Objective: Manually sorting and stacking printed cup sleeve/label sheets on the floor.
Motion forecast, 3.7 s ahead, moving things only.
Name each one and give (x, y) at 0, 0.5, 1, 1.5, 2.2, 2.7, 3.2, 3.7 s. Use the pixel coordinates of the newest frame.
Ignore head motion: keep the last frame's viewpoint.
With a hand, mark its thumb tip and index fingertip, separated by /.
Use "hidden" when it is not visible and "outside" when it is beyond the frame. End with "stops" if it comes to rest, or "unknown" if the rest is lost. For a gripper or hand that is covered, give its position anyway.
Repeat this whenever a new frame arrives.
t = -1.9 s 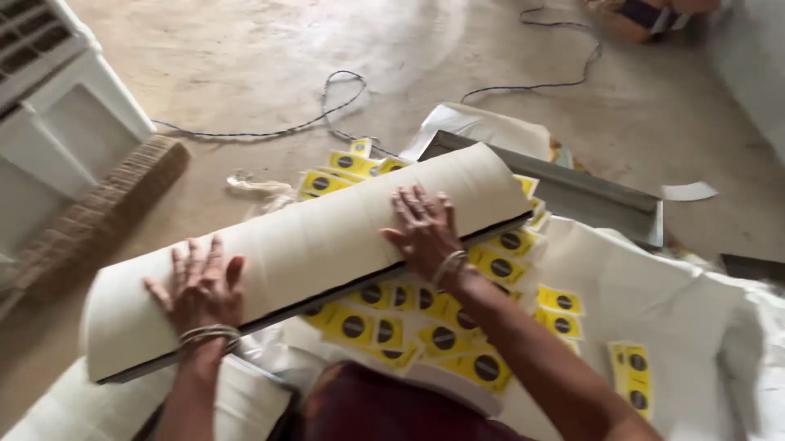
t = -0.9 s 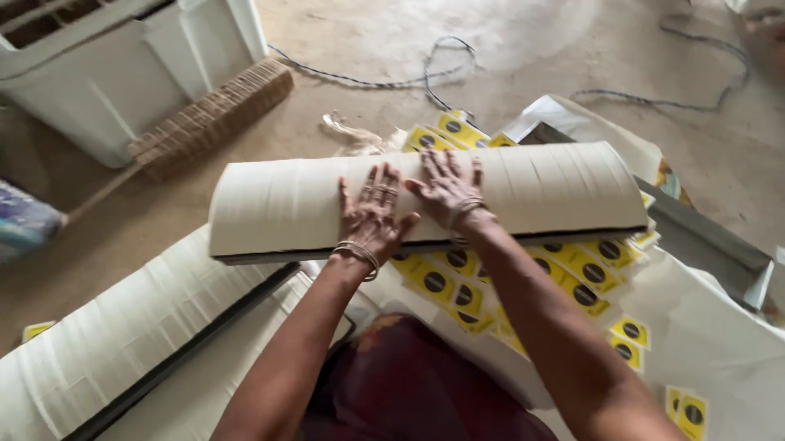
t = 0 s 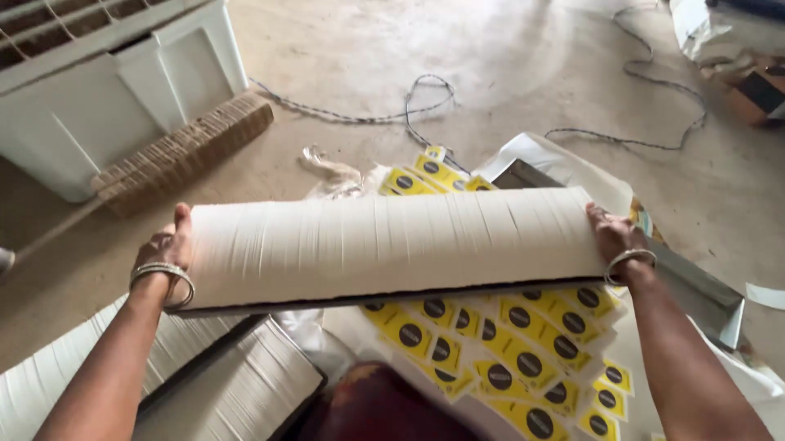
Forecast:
long metal tray packed with white-edged sleeves: (392, 251) (424, 261) (468, 340) (468, 333) (476, 331) outside outside outside
left hand: (181, 197)/(172, 219) (181, 174)/(184, 196) (233, 194)/(226, 218) (281, 214)/(234, 209) (195, 209)/(204, 227) outside outside outside
right hand: (602, 156)/(615, 165) (678, 258)/(660, 270) (728, 375)/(741, 411) (618, 373)/(653, 334) (676, 342)/(676, 350) unknown

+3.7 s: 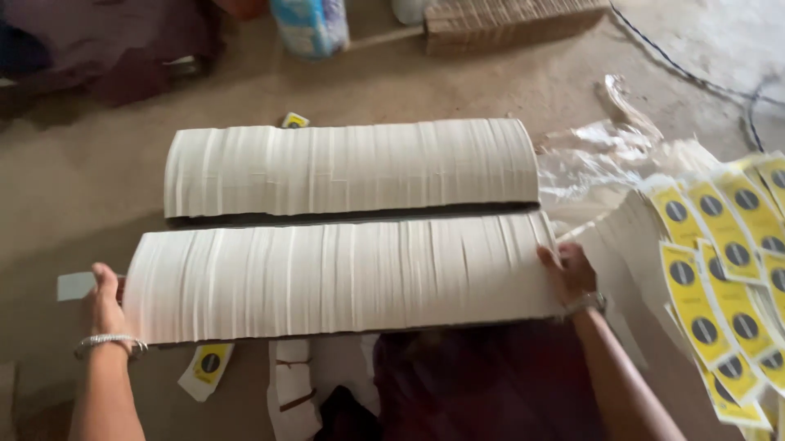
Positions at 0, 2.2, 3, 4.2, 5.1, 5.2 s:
long metal tray packed with white-edged sleeves: (343, 279) (302, 269) (314, 274) (432, 224) stops
right hand: (545, 249)/(558, 261) (534, 253)/(512, 251) (559, 263)/(519, 252) outside outside outside

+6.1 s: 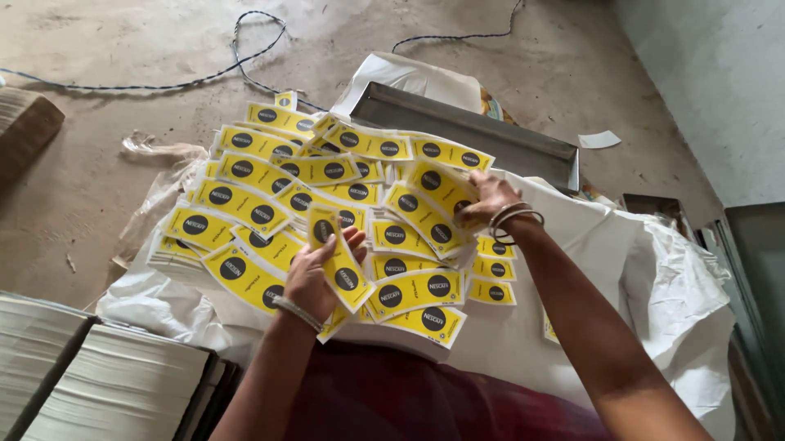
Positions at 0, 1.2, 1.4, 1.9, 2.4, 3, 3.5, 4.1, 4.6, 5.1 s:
bundle of yellow Nescafe cup sleeves: (337, 260) (388, 330) (400, 383) (354, 309) (401, 324) (350, 415) outside (341, 436) (339, 413) outside
left hand: (331, 235)/(342, 225) (362, 279)/(407, 283) (366, 307)/(406, 300) (345, 285)/(358, 264) (420, 315)/(413, 309) (309, 368)/(360, 347) outside/(400, 426) (313, 396)/(324, 365) (281, 423)/(304, 349) (215, 401)/(292, 349)
right hand: (460, 224)/(469, 182) (457, 309)/(456, 279) (400, 359)/(368, 349) (473, 239)/(494, 202) (484, 321)/(474, 311) (409, 378)/(408, 346) (381, 425)/(359, 365) (430, 363)/(429, 305) (358, 388)/(356, 384) outside

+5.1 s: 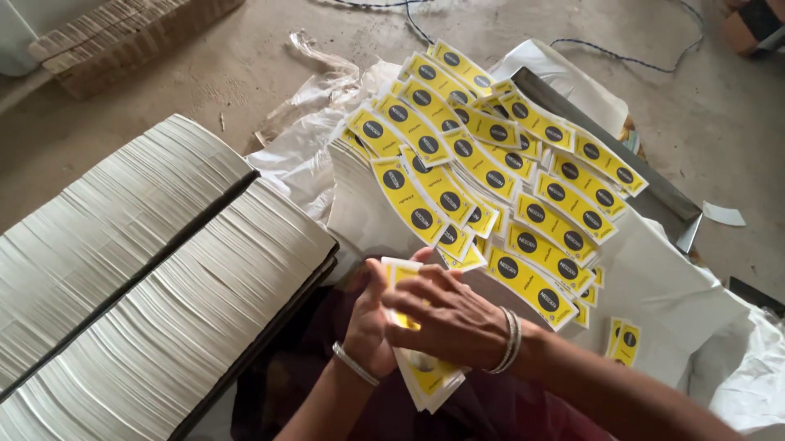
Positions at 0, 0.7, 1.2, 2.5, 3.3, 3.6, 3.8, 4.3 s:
bundle of yellow Nescafe cup sleeves: (417, 337) (399, 254) (404, 265) (376, 323) (396, 355) (408, 380) (404, 378) (395, 353)
left hand: (370, 258)/(431, 251) (401, 224)/(379, 212) (397, 252)/(396, 244) (361, 319)/(375, 304) (361, 339)/(367, 323) (365, 361)/(390, 328) (368, 368)/(386, 330) (386, 343)/(386, 334)
right hand: (414, 338)/(397, 322) (411, 255)/(432, 191) (426, 247)/(423, 232) (402, 314)/(396, 301) (426, 351)/(423, 334) (422, 386)/(415, 351) (423, 381)/(414, 359) (419, 351)/(426, 355)

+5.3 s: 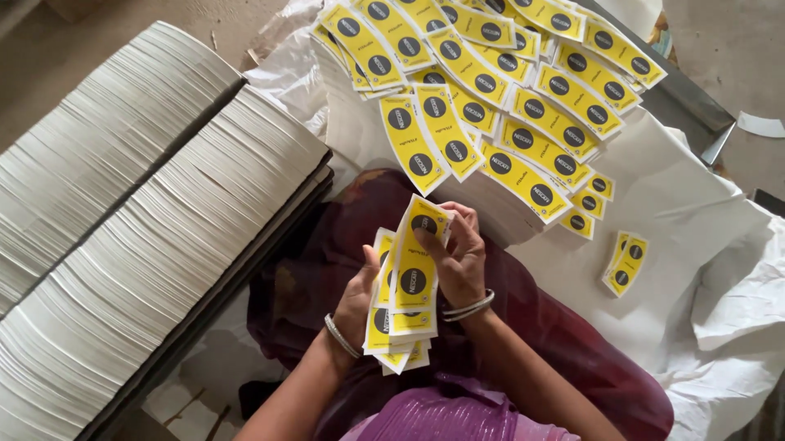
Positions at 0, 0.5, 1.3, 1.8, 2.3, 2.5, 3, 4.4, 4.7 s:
bundle of yellow Nescafe cup sleeves: (407, 282) (426, 282) (433, 282) (427, 280) (412, 280) (430, 287) (433, 312) (418, 309) (409, 323)
left hand: (368, 249)/(424, 257) (420, 260)/(438, 253) (412, 255)/(445, 253) (374, 238)/(435, 238) (393, 229)/(438, 246) (414, 239)/(450, 255) (413, 280)/(450, 274) (403, 269)/(440, 274) (395, 292)/(423, 290)
right hand: (422, 233)/(431, 218) (485, 228)/(486, 215) (443, 250)/(448, 231) (438, 249)/(446, 235) (511, 259)/(506, 237) (443, 333)/(423, 327) (439, 318)/(466, 232) (455, 318)/(424, 308) (417, 324)/(402, 294)

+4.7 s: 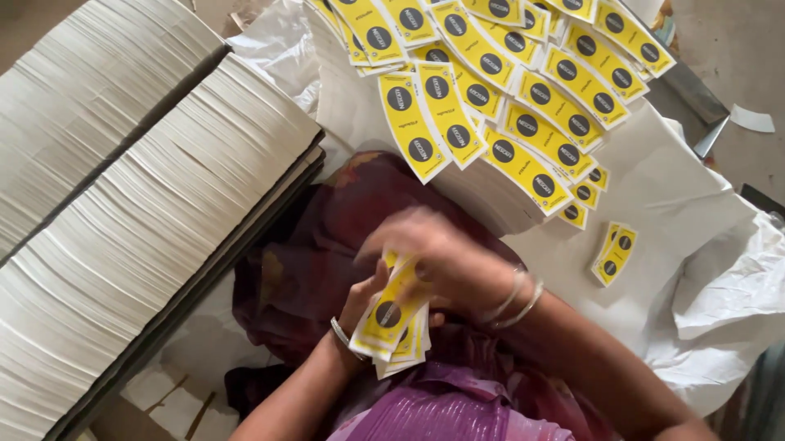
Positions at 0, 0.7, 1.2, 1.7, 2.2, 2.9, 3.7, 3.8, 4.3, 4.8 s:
bundle of yellow Nescafe cup sleeves: (395, 312) (402, 291) (527, 187) (464, 177) (467, 173) (484, 171) (517, 147) (498, 132) (463, 124) (503, 202)
small bunch of yellow Nescafe cup sleeves: (429, 120) (429, 120) (429, 120) (402, 167) (413, 174) (423, 149) (365, 98) (363, 97) (373, 83) (327, 138)
left hand: (381, 278)/(411, 276) (412, 265)/(422, 224) (393, 118)/(350, 110) (403, 135)/(418, 146) (412, 134)/(427, 141) (420, 112)/(427, 129) (393, 89)/(402, 100) (403, 88)/(408, 98) (396, 82)/(351, 19) (331, 147)/(342, 140)
right hand: (404, 315)/(389, 283) (437, 293)/(413, 300) (527, 187)/(519, 170) (463, 173)/(459, 149) (466, 170)/(467, 151) (506, 158)/(495, 124) (538, 131)/(545, 113) (512, 118)/(526, 93) (456, 96)/(458, 82) (517, 177)/(497, 156)

